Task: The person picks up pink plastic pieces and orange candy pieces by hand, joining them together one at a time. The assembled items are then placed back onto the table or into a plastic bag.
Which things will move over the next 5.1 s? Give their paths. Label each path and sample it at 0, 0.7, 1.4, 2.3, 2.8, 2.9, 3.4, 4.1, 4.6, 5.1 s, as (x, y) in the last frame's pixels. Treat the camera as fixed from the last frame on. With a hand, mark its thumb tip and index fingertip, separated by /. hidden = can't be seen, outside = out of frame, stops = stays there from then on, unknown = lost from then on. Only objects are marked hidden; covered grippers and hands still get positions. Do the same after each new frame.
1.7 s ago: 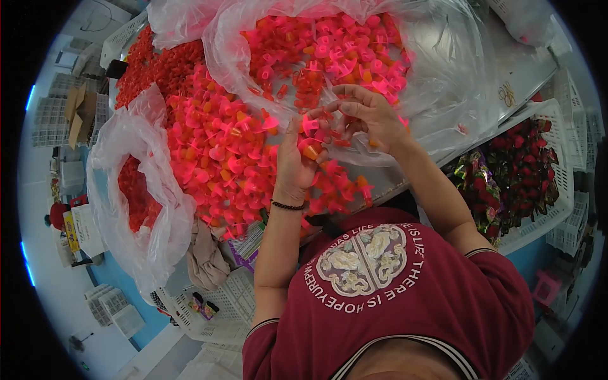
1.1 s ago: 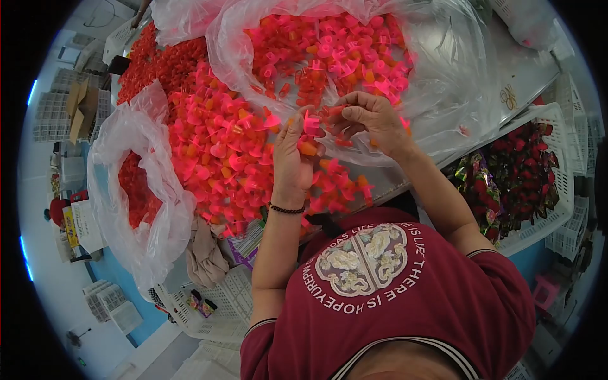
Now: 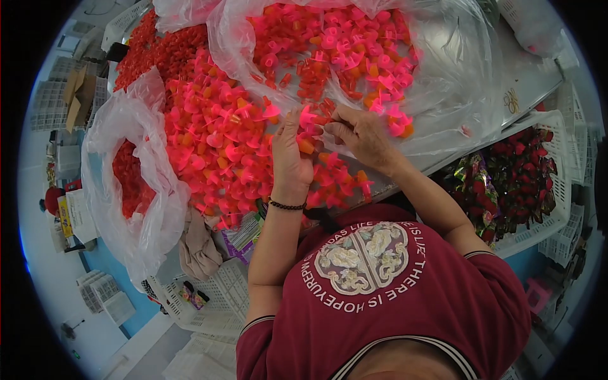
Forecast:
pink and orange pacifier candy: (308, 119) (285, 131) hidden hidden hidden hidden hidden hidden hidden hidden
pink and orange pacifier candy: (307, 143) (288, 153) (294, 140) (308, 139) (312, 142) (313, 143) (311, 138) (306, 153) hidden hidden
pink and orange pacifier candy: hidden hidden hidden hidden hidden hidden hidden hidden (274, 142) (295, 136)
small red plastic handle: (323, 120) (297, 129) hidden hidden hidden hidden hidden hidden hidden hidden
small red plastic handle: hidden hidden (329, 120) (319, 126) (322, 137) (322, 137) (317, 132) (317, 147) hidden hidden
left hand: (293, 109)/(303, 105) (265, 123)/(285, 119) (282, 123)/(296, 108) (313, 137)/(307, 116) (307, 137)/(303, 113) (308, 141)/(308, 123) (300, 133)/(302, 122) (325, 154)/(317, 140) (259, 136)/(266, 118) (305, 142)/(301, 113)
right hand: (330, 124)/(335, 126) (302, 135)/(308, 133) (342, 131)/(341, 122) (328, 128)/(317, 120) (329, 131)/(321, 130) (328, 130)/(322, 126) (322, 124)/(324, 130) (315, 134)/(320, 146) (333, 105)/(328, 99) (333, 110)/(325, 104)

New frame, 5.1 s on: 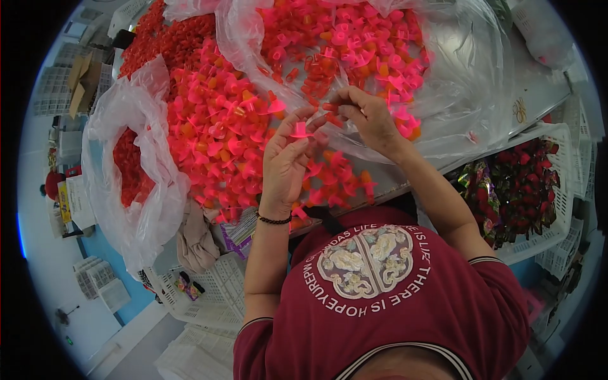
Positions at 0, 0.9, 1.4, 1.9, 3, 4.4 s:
pink and orange pacifier candy: (300, 133) (311, 138) (314, 138) (297, 141) hidden hidden
pink and orange pacifier candy: hidden hidden hidden hidden (390, 106) (318, 96)
small red plastic handle: (332, 107) (323, 129) (324, 133) (306, 137) hidden hidden
left hand: (310, 139)/(308, 109) (313, 143)/(308, 122) (316, 142)/(316, 125) (288, 146)/(291, 120) (391, 116)/(393, 97) (321, 100)/(323, 84)
right hand: (341, 108)/(333, 101) (335, 125)/(327, 121) (328, 134)/(336, 125) (318, 141)/(322, 146) (395, 130)/(405, 105) (356, 88)/(357, 84)

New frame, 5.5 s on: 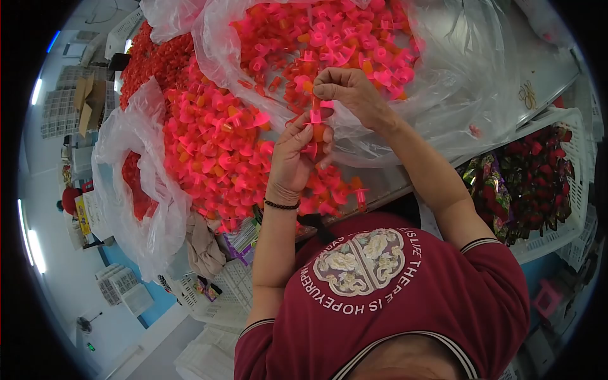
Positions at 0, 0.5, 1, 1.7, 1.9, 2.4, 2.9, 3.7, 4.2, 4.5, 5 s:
pink and orange pacifier candy: (316, 122) (305, 125) (225, 153) hidden hidden hidden hidden hidden hidden hidden hidden
pink and orange pacifier candy: hidden hidden hidden hidden hidden hidden hidden hidden hidden (283, 75) (293, 94)
small red plastic handle: (316, 101) (306, 113) hidden hidden hidden hidden hidden hidden hidden hidden hidden
left hand: (307, 123)/(323, 110) (298, 125)/(309, 115) (233, 153)/(216, 131) (287, 137)/(292, 120) (279, 136)/(287, 122) (286, 126)/(300, 118) (278, 130)/(300, 131) (188, 145)/(178, 138) (321, 85)/(320, 56) (289, 80)/(280, 58) (310, 99)/(296, 87)
right hand: (316, 87)/(315, 92) (304, 106)/(305, 109) (323, 94)/(324, 89) (311, 127)/(305, 118) (312, 126)/(310, 118) (310, 96)/(301, 96) (308, 99)/(308, 105) (309, 105)/(308, 98) (301, 128)/(300, 117) (312, 125)/(307, 111) (322, 79)/(313, 82)

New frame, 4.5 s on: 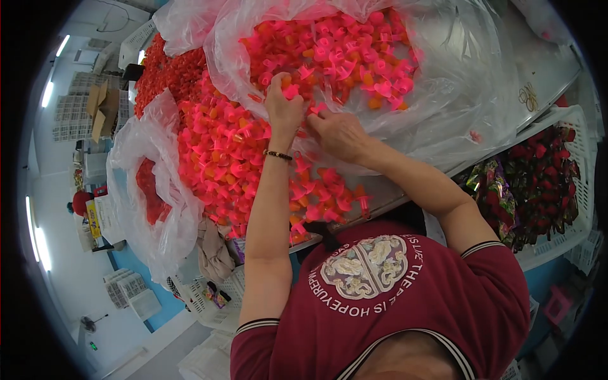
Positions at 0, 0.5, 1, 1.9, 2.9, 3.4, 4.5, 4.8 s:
pink and orange pacifier candy: hidden (317, 114) (309, 126) (304, 132) (310, 132) (305, 144) hidden hidden
pink and orange pacifier candy: (290, 89) (298, 107) (302, 115) hidden hidden (297, 132) (281, 134) (287, 131)
small red plastic handle: hidden hidden (312, 103) (310, 117) (316, 117) (309, 133) hidden hidden
left hand: (295, 94)/(287, 73) (314, 111)/(301, 100) (301, 119)/(310, 117) (289, 124)/(308, 125) (296, 122)/(312, 122) (301, 133)/(305, 133) (264, 128)/(281, 119) (268, 126)/(287, 115)
right hand: (317, 136)/(313, 123) (324, 93)/(316, 95) (319, 97)/(314, 95) (317, 113)/(313, 107) (322, 110)/(324, 109) (307, 128)/(314, 126) (306, 138)/(311, 134) (307, 140)/(312, 143)

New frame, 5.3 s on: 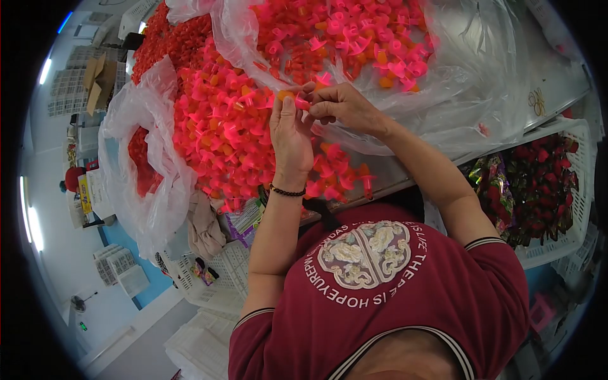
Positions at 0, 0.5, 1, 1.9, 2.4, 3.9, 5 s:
pink and orange pacifier candy: (296, 100) (289, 108) (288, 99) (295, 109) (295, 111) (246, 120) hidden
small red plastic handle: (309, 99) (302, 109) (299, 102) hidden hidden hidden hidden
left hand: (285, 97)/(299, 86) (282, 107)/(295, 97) (268, 93)/(285, 84) (275, 75)/(291, 92) (278, 80)/(292, 97) (230, 102)/(248, 111) (332, 85)/(323, 74)
right hand: (313, 110)/(313, 120) (304, 117)/(310, 123) (303, 106)/(306, 114) (304, 115)/(319, 112) (307, 110)/(307, 117) (303, 120)/(310, 112) (352, 49)/(345, 46)

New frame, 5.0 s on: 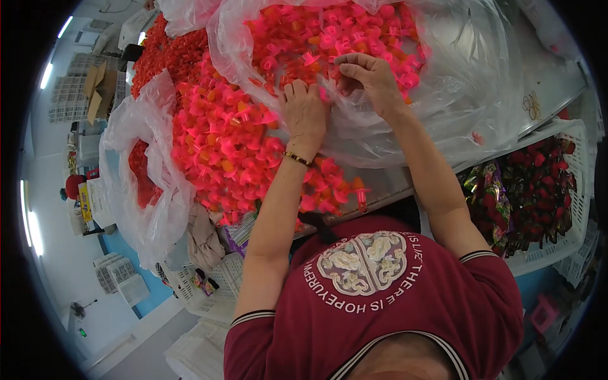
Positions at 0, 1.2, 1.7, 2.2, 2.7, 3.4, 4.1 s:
pink and orange pacifier candy: (322, 94) (324, 112) (313, 122) hidden hidden hidden hidden
handful of pink and orange pacifier candies: hidden hidden hidden (396, 77) (387, 64) (304, 116) (313, 108)
small red plastic handle: (337, 75) (328, 99) (316, 112) hidden hidden hidden hidden
left hand: (325, 100)/(316, 89) (315, 108)/(329, 107) (305, 116)/(313, 114) (313, 95)/(298, 62) (396, 77)/(397, 57) (298, 107)/(302, 90) (318, 108)/(310, 83)
right hand: (343, 65)/(336, 62) (322, 83)/(326, 92) (309, 102)/(319, 103) (304, 136)/(305, 129) (310, 130)/(310, 118) (331, 97)/(327, 86) (320, 94)/(312, 83)

